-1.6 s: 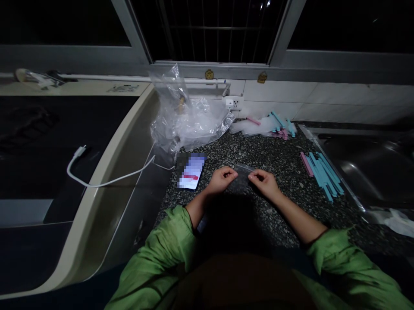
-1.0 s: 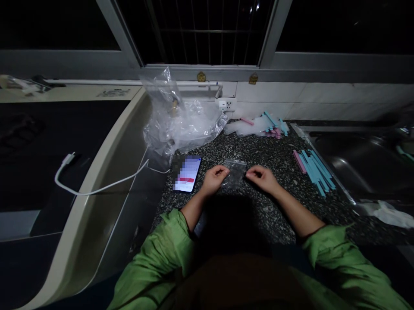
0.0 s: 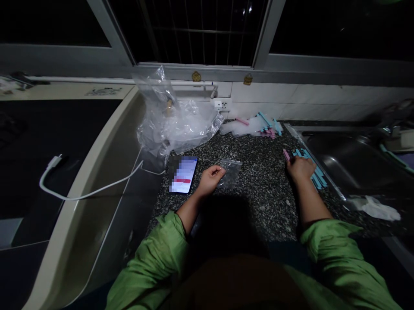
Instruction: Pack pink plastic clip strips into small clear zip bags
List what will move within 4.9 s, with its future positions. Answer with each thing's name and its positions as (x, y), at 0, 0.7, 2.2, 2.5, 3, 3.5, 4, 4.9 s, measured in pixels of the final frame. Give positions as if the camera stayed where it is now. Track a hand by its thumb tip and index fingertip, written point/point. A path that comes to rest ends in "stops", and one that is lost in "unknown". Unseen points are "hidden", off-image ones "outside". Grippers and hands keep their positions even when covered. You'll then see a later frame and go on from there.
small clear zip bag: (230, 173) (228, 173) (228, 180) stops
pink plastic clip strip: (287, 158) (270, 155) (230, 172) stops
right hand: (287, 160)/(292, 160) (274, 161)/(277, 162) (236, 176)/(237, 174) (234, 176)/(236, 171) (232, 175)/(233, 173) (235, 175)/(235, 172) stops

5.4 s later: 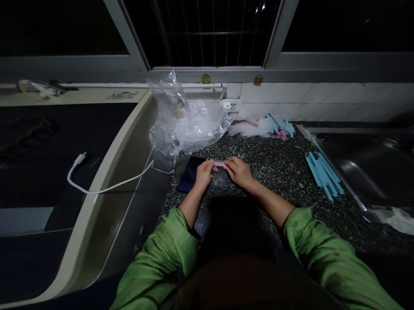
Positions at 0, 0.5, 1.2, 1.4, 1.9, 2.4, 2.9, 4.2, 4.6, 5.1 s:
pink plastic clip strip: (219, 164) (222, 165) (222, 164) (223, 164) (225, 162) (228, 161) (235, 162) (247, 160) (248, 162) (248, 166)
right hand: (224, 166)/(222, 164) (227, 167)/(225, 164) (229, 167)/(226, 165) (229, 167)/(226, 165) (231, 165)/(228, 162) (235, 163)/(231, 160) (245, 158)/(245, 156) (263, 155)/(261, 156) (263, 158)/(261, 159) (255, 164)/(257, 162)

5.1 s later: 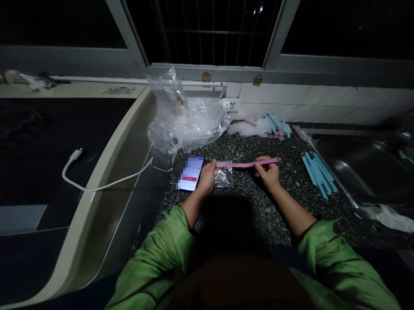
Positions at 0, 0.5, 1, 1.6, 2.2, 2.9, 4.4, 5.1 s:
pink plastic clip strip: (248, 164) (248, 167) (248, 167) (258, 161) (248, 168) (245, 169) (235, 167) (232, 167)
left hand: (217, 156)/(219, 167) (218, 157)/(220, 168) (217, 157)/(219, 169) (229, 167)/(227, 164) (231, 168)/(224, 168) (229, 166)/(226, 169) (228, 166)/(226, 170) (231, 168)/(229, 169)
right hand: (254, 163)/(256, 161) (243, 170)/(245, 166) (244, 169)/(246, 168) (253, 161)/(255, 161) (244, 168)/(245, 168) (242, 170)/(243, 170) (246, 169)/(247, 168) (243, 171)/(240, 169)

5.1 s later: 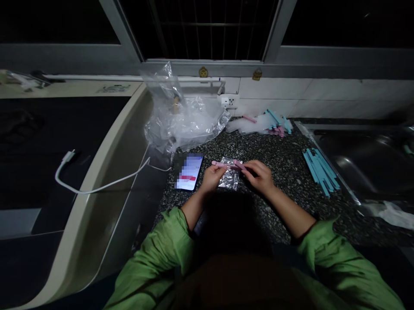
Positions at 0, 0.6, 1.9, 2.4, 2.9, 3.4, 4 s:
small clear zip bag: (230, 174) (231, 176) (230, 176) (230, 176) (221, 171) (222, 171) (228, 177)
pink plastic clip strip: (231, 165) (230, 166) (230, 167) (231, 167) (219, 161) (220, 162) (229, 168)
left hand: (230, 167)/(229, 168) (231, 168)/(229, 168) (234, 170)/(230, 169) (234, 170)/(231, 169) (217, 160)/(217, 167) (218, 159)/(218, 170) (229, 167)/(226, 174)
right hand: (242, 170)/(240, 168) (241, 170)/(238, 168) (239, 171)/(237, 168) (239, 171)/(237, 168) (228, 166)/(225, 163) (228, 168)/(225, 164) (235, 173)/(235, 173)

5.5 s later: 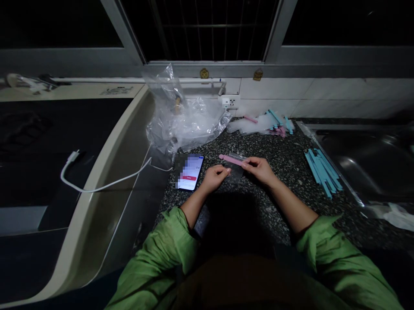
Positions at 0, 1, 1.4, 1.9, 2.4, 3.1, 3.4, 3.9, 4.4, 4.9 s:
pink plastic clip strip: (234, 161) (237, 157) (233, 168) (232, 163) (231, 163) (229, 161) (228, 160) (225, 158) (231, 165) (236, 155)
left hand: (231, 169)/(230, 177) (234, 173)/(230, 181) (231, 168)/(227, 171) (227, 165)/(225, 168) (227, 165)/(225, 168) (224, 164)/(223, 167) (223, 162)/(222, 165) (220, 161)/(220, 164) (227, 166)/(224, 169) (231, 165)/(231, 168)
right hand: (240, 165)/(241, 167) (244, 161)/(246, 163) (239, 169)/(242, 170) (239, 167)/(242, 169) (239, 167)/(242, 170) (238, 172)/(242, 173) (238, 174)/(243, 176) (238, 178)/(242, 179) (242, 166)/(239, 162) (245, 161)/(245, 160)

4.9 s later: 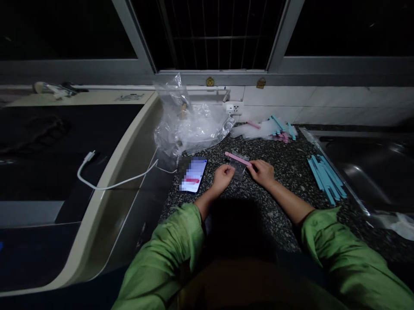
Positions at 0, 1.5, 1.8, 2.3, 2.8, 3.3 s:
pink plastic clip strip: (239, 159) (251, 121) (261, 124) (261, 124) hidden hidden
larger clear plastic bag: hidden hidden (210, 132) (206, 134) (224, 128) (256, 147)
left hand: (233, 169)/(233, 172) (234, 143)/(228, 134) (224, 147)/(216, 138) (222, 146)/(213, 139) (232, 151)/(227, 141) (240, 162)/(238, 157)
right hand: (247, 165)/(247, 164) (249, 127)/(248, 128) (217, 129)/(218, 131) (215, 130)/(215, 133) (240, 120)/(243, 124) (278, 149)/(281, 153)

